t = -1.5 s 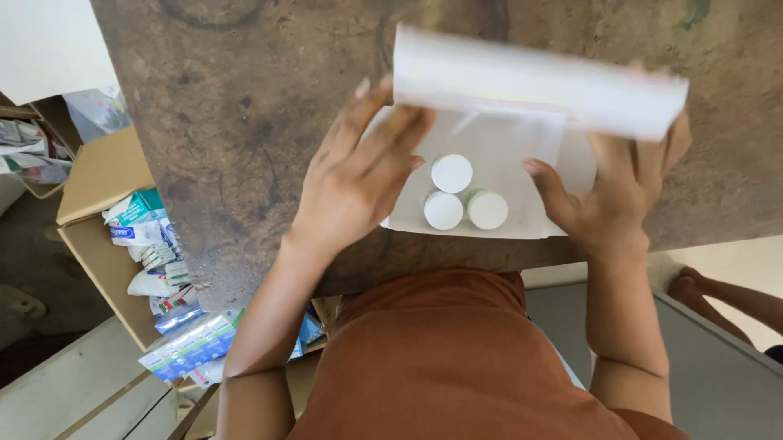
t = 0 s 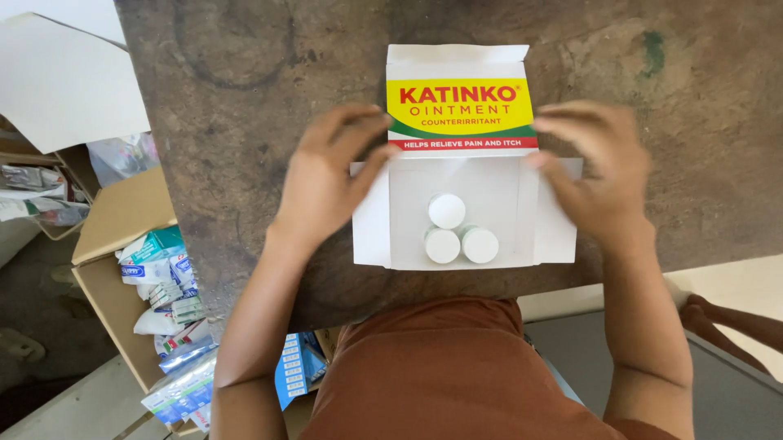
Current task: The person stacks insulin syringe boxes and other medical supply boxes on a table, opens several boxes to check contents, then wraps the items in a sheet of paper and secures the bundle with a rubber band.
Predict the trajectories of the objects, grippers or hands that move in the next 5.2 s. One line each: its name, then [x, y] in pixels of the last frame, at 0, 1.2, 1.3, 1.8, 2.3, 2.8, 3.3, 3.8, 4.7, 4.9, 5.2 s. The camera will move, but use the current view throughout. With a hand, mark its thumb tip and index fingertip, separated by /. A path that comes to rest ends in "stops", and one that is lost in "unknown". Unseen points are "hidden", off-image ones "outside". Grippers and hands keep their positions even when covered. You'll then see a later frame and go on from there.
yellow Katinko ointment box: [462, 183] [445, 194] stops
small white-capped ointment jar: [447, 211] [447, 211] [447, 211] [447, 211] [447, 211] [447, 211] hidden hidden hidden [401, 214] hidden
small white-capped ointment jar: [442, 246] [442, 246] [442, 246] [442, 246] [442, 246] [442, 246] [442, 246] [442, 246] [442, 246] [389, 255] [392, 251]
small white-capped ointment jar: [480, 246] [480, 246] [480, 246] [480, 246] [480, 246] [480, 246] [447, 256] [463, 240] [423, 222] [415, 218] [415, 218]
left hand: [395, 152]/[385, 126] [363, 101]/[389, 100] [359, 98]/[385, 101] [319, 62]/[383, 64] [270, 44]/[350, 17] [284, 57]/[308, 18] [435, 223]/[456, 197] [435, 255]/[437, 215] [390, 222]/[405, 205] [387, 225]/[406, 195] [389, 215]/[395, 217]
right hand: [524, 156]/[537, 129] [549, 107]/[536, 102] [551, 102]/[541, 108] [559, 96]/[543, 107] [682, 104]/[630, 99] [525, 290]/[527, 248] [457, 278]/[449, 229] [462, 268]/[464, 221] [421, 252]/[418, 206] [402, 271]/[384, 245] [405, 272]/[378, 249]

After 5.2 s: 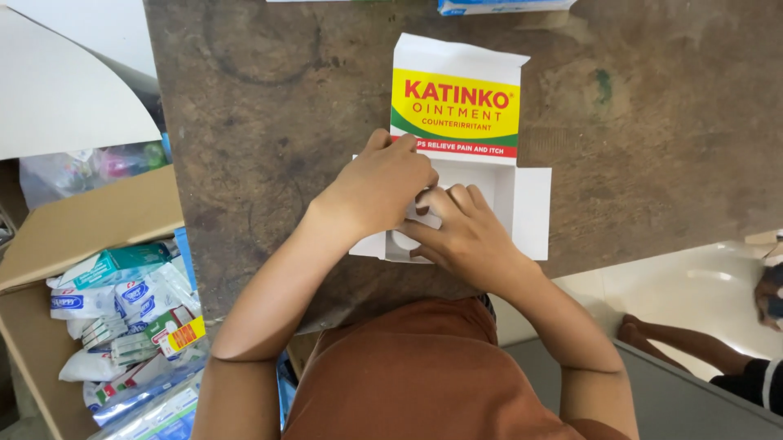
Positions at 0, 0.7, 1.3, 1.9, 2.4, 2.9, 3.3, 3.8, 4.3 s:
yellow Katinko ointment box: [453, 174] [453, 174] [453, 174] [453, 174] [435, 184] [443, 199] [433, 209] [426, 202] [425, 201]
small white-capped ointment jar: [407, 236] [474, 180] [465, 180] [465, 180] [465, 180] [465, 180] hidden hidden hidden
left hand: [411, 197]/[416, 199] [426, 225]/[458, 167] [440, 208]/[474, 137] [337, 187]/[331, 159] [391, 230]/[358, 142] [370, 226]/[348, 141] [394, 290]/[392, 232] [401, 255]/[396, 256] [403, 259]/[393, 253]
right hand: [423, 251]/[403, 226] [474, 203]/[483, 163] [556, 183]/[571, 164] [521, 208]/[522, 172] [471, 207]/[476, 160] [596, 140]/[530, 94] [468, 255]/[470, 231] [462, 251]/[463, 249] [455, 266]/[456, 250]

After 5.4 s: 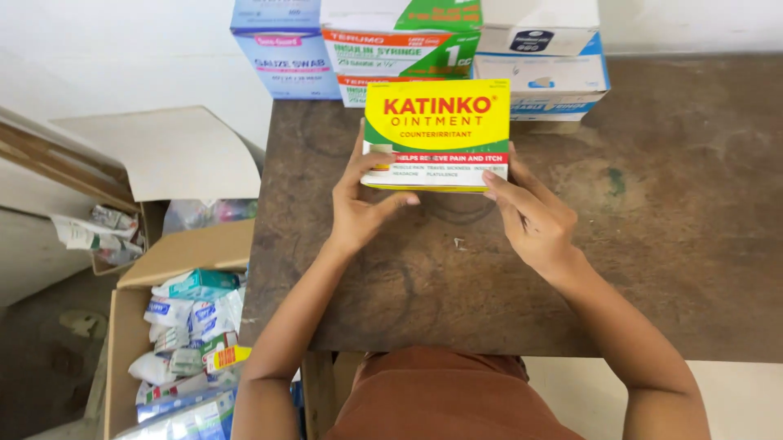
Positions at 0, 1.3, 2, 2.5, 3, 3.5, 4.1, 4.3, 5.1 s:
yellow Katinko ointment box: [437, 136] [455, 69] [549, 23] [525, 23] [532, 57] [532, 57] [532, 57] [532, 57] hidden
white box with navy label: [538, 27] outside outside outside outside outside [446, 94] hidden hidden
left hand: [411, 198]/[393, 158] [441, 122]/[419, 94] [550, 50]/[542, 19] [528, 39]/[511, 3] [521, 33]/outside [550, 30]/outside [372, 224]/[282, 184] [236, 315]/[141, 322] outside
right hand: [494, 187]/[489, 171] outside outside outside outside outside [383, 145]/[382, 107] [217, 253]/[212, 223] [142, 301]/[141, 295]

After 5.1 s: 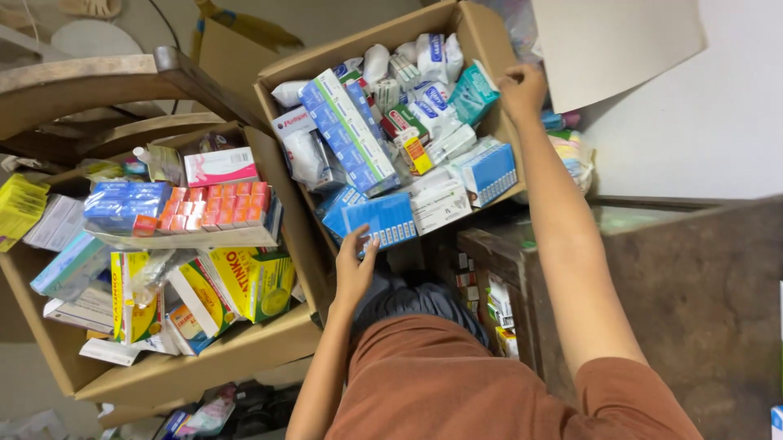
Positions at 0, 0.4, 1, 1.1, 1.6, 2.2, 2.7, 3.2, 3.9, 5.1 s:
long wrapped pack of blue and white boxes: [346, 131] [346, 131] [352, 107] [360, 102] [440, 92] [493, 136] stops
long wrapped pack of blue and white boxes: [368, 117] [368, 117] [368, 117] [368, 117] [368, 117] [446, 84] [466, 165] stops
green and red non-woven tape box: hidden hidden hidden hidden hidden [392, 72] [415, 57] [433, 52] [462, 163] outside
left hand: [376, 241]/[365, 224] [354, 222]/[348, 212] [359, 219]/[355, 208] [358, 219]/[354, 208] [349, 225]/[345, 213] [355, 224]/[349, 212] [359, 219]/[353, 208] [356, 225]/[352, 215] [395, 199]/[412, 199] outside/[712, 413]
right hand: [499, 79]/[507, 72] [455, 120]/[504, 112] [351, 160]/[380, 105] [365, 158]/[392, 104] [420, 146]/[465, 117] [427, 135]/[467, 97] [401, 89]/[446, 60] [412, 73]/[469, 38] [456, 207]/[532, 159] outside

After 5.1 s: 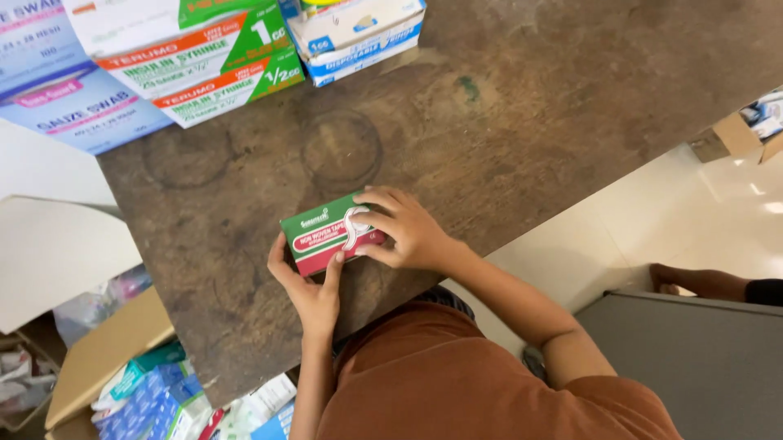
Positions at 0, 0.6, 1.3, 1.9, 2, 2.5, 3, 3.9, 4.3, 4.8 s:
green and red non-woven tape box: [333, 232] [324, 236] [316, 235] [336, 235] [327, 233] [321, 236] [336, 235] [323, 237] [328, 240] [313, 237]
left hand: [340, 254]/[281, 236] [340, 263]/[276, 234] [334, 269]/[269, 236] [336, 264]/[275, 235] [331, 263]/[275, 236] [260, 270]/[253, 257] [277, 245]/[299, 201] [256, 260]/[248, 237] [304, 258]/[272, 228] [301, 279]/[255, 239]
right hand: [360, 252]/[355, 218] [357, 261]/[343, 209] [353, 248]/[319, 203] [338, 144]/[340, 139] [357, 129]/[354, 125] [334, 254]/[377, 176] [390, 223]/[398, 195] [402, 213]/[400, 194] [357, 235]/[376, 179] [358, 247]/[357, 231]

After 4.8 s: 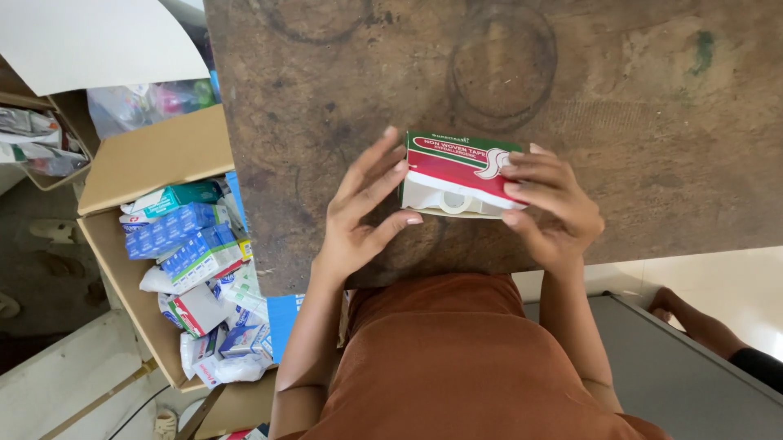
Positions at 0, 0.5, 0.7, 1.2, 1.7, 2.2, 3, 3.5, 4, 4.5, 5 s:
green and red non-woven tape box: [461, 175] [458, 173] [459, 172] [457, 173] [458, 173] [464, 171] [464, 163] [466, 160] [476, 163] stops
left hand: [417, 213]/[392, 151] [418, 217]/[421, 202] [415, 215]/[421, 201] [410, 214]/[419, 202] [416, 213]/[418, 201] [445, 220]/[456, 201] [448, 207]/[448, 198] [448, 208]/[465, 190] [464, 201]/[479, 178] [474, 199]/[477, 188] [378, 178]/[377, 175]
right hand: [513, 211]/[515, 187] [480, 218]/[489, 208] [482, 216]/[490, 209] [494, 213]/[488, 208] [496, 216]/[492, 214] [474, 217]/[477, 205] [487, 216]/[479, 192] [492, 204]/[501, 180] [504, 198]/[509, 179] [508, 181]/[515, 179] [559, 193]/[550, 194]

